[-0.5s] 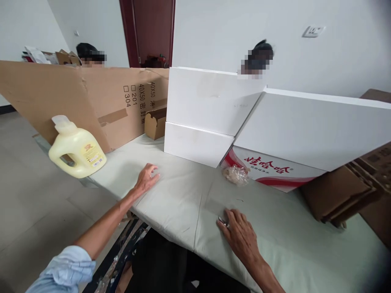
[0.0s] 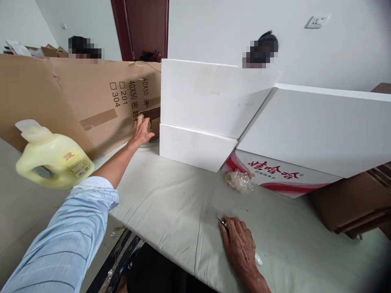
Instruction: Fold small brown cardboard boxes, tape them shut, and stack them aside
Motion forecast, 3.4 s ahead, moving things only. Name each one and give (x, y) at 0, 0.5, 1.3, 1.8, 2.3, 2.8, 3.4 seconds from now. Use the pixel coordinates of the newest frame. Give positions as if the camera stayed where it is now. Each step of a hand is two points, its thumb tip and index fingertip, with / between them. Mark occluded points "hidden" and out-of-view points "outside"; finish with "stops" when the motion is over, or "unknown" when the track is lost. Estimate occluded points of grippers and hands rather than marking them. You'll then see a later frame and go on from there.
small brown cardboard box: (152, 126) (149, 123) (132, 194) outside outside outside outside
white utility knife: (239, 238) (239, 238) (239, 238) (241, 242) (243, 246) (246, 251) (257, 224)
left hand: (154, 134)/(150, 119) (152, 129)/(151, 128) (94, 193)/(88, 200) (148, 232)/(150, 217) (143, 270)/(150, 229) outside/(129, 264) (129, 291)/(125, 273)
right hand: (223, 223)/(223, 221) (222, 222)/(223, 221) (217, 221)/(220, 212) outside outside/(232, 278) (248, 264)/(239, 258) (258, 252)/(245, 249)

